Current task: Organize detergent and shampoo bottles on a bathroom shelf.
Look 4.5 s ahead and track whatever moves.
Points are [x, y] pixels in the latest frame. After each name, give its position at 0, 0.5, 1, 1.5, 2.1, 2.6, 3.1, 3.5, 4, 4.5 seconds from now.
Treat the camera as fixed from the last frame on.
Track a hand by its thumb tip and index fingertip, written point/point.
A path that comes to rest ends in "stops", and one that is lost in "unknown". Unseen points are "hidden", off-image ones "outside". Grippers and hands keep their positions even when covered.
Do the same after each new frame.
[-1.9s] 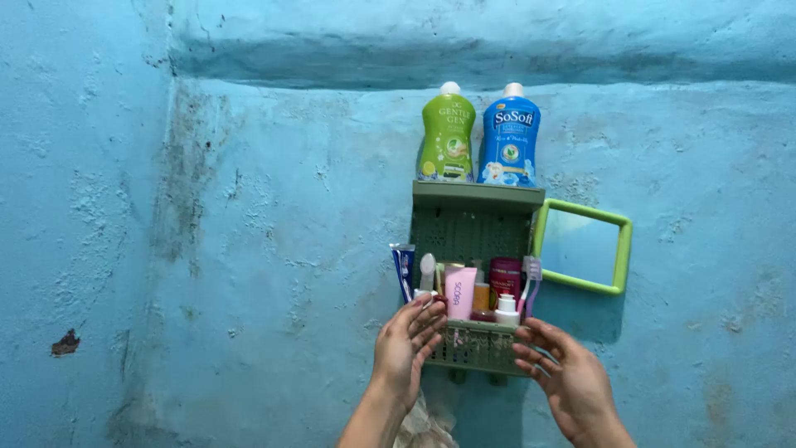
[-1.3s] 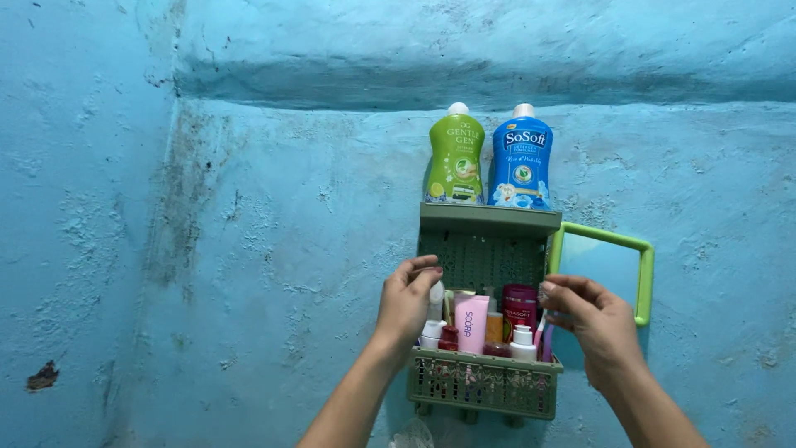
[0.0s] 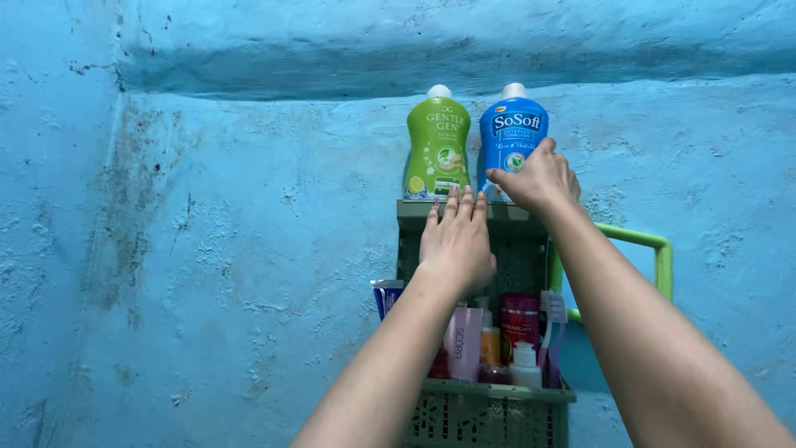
blue SoSoft detergent bottle: [512, 146] [509, 144] [516, 140] [519, 104] [483, 105] [496, 108] [565, 156] [635, 217] [716, 398] outside
left hand: [484, 255]/[477, 190] [466, 255]/[477, 190] [469, 261]/[478, 194] [479, 271]/[476, 197] [507, 203]/[432, 155] [513, 221]/[463, 168] [551, 259]/[494, 206] [574, 312]/[512, 253] outside/[527, 355] outside/[547, 433]
right hand: [488, 178]/[550, 148] [473, 182]/[559, 142] [481, 175]/[561, 142] [483, 131]/[565, 83] [458, 144]/[540, 74] [468, 179]/[565, 95] [501, 194]/[607, 129] [527, 226]/[626, 175] [543, 346]/[627, 275] [572, 438]/[648, 343]

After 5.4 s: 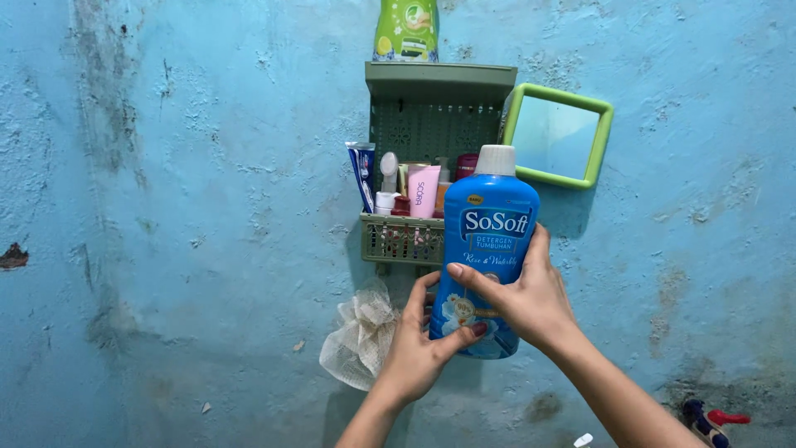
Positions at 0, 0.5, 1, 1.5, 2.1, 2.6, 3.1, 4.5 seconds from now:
blue SoSoft detergent bottle: [488, 256] [477, 264] [432, 277] [330, 320] [150, 377] [8, 389] outside hidden
left hand: [480, 332]/[449, 276] [476, 341]/[440, 287] [433, 355]/[393, 299] [322, 417]/[285, 345] outside/[98, 414] outside outside unknown
right hand: [456, 273]/[523, 221] [449, 284]/[507, 230] [405, 298]/[461, 240] [287, 347]/[367, 273] [67, 430]/[214, 311] outside/[82, 316] outside unknown

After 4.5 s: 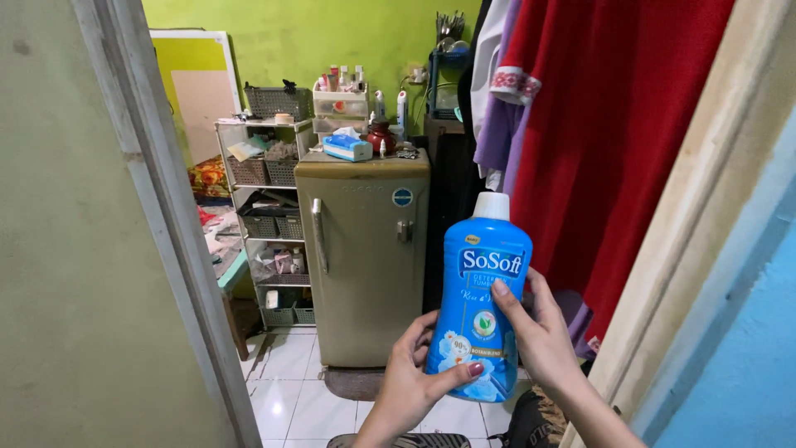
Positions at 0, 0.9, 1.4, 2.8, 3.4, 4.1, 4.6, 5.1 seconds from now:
blue SoSoft detergent bottle: [483, 301] [445, 298] [416, 316] [410, 373] [407, 394] [374, 411] [369, 426] [371, 422]
left hand: [476, 368]/[451, 315] [446, 327]/[429, 309] [407, 328]/[400, 321] [406, 392]/[397, 383] [407, 418]/[396, 404] [375, 425]/[365, 413] [364, 439]/[349, 421] [367, 437]/[351, 416]
right hand: [501, 284]/[506, 266] [455, 273]/[457, 264] [421, 295]/[424, 288] [413, 366]/[416, 354] [409, 390]/[412, 379] [375, 413]/[386, 395] [368, 427]/[380, 409] [368, 426]/[382, 405]

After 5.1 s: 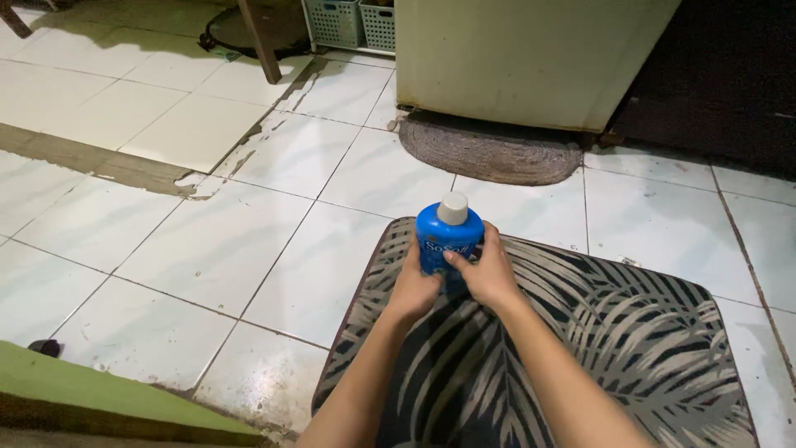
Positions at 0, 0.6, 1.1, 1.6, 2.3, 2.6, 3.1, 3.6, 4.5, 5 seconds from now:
left hand: [439, 273]/[412, 227] [438, 273]/[404, 236] [440, 268]/[414, 230] [444, 279]/[418, 244] [509, 303]/[503, 277] [562, 324]/[555, 302] [580, 295]/[584, 273] [564, 252]/[601, 208] unknown
right hand: [446, 254]/[479, 221] [446, 265]/[485, 219] [451, 271]/[483, 227] [462, 274]/[495, 232] [548, 314]/[556, 274] [609, 329]/[598, 314] [709, 307]/[677, 302] outside unknown

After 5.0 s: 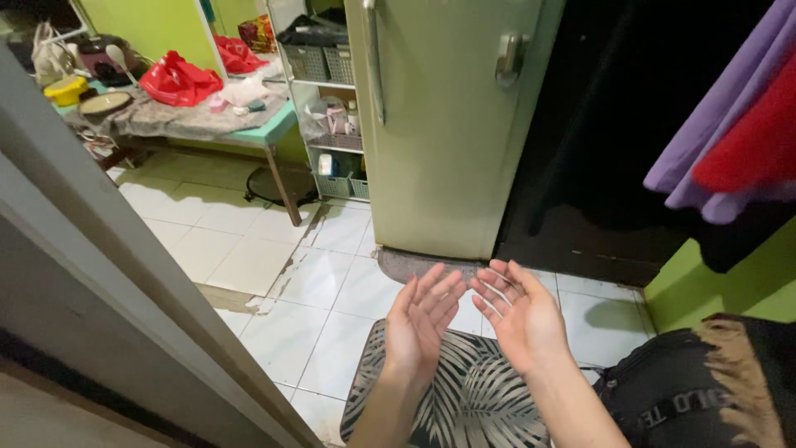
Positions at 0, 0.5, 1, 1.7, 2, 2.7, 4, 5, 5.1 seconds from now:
left hand: [410, 279]/[441, 266] [390, 247]/[431, 237] [378, 237]/[419, 228] [362, 201]/[423, 185] [411, 191]/[476, 178] [756, 137]/outside unknown
right hand: [516, 267]/[496, 268] [519, 239]/[494, 243] [551, 219]/[519, 223] [639, 219]/[585, 209] [740, 261]/[664, 234] unknown

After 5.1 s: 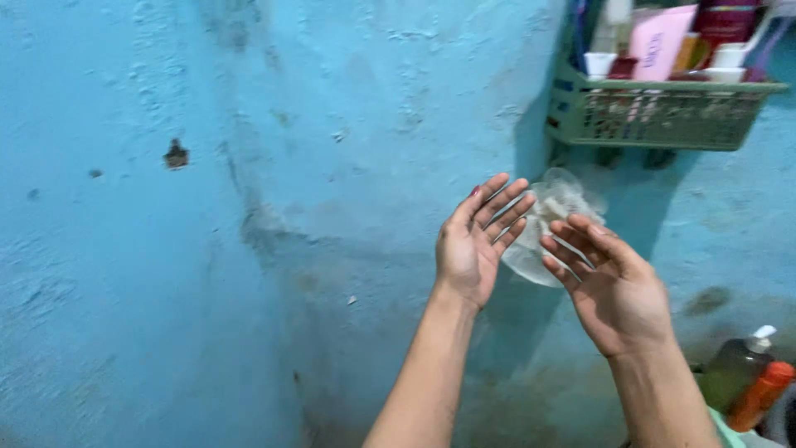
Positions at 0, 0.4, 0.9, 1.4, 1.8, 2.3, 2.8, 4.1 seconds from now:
left hand: [475, 192]/[504, 178] [505, 165]/[535, 151] [565, 83]/[591, 65] outside outside outside outside outside
right hand: [602, 229]/[572, 222] [637, 193]/[604, 187] [750, 82]/[708, 77] outside outside outside outside outside

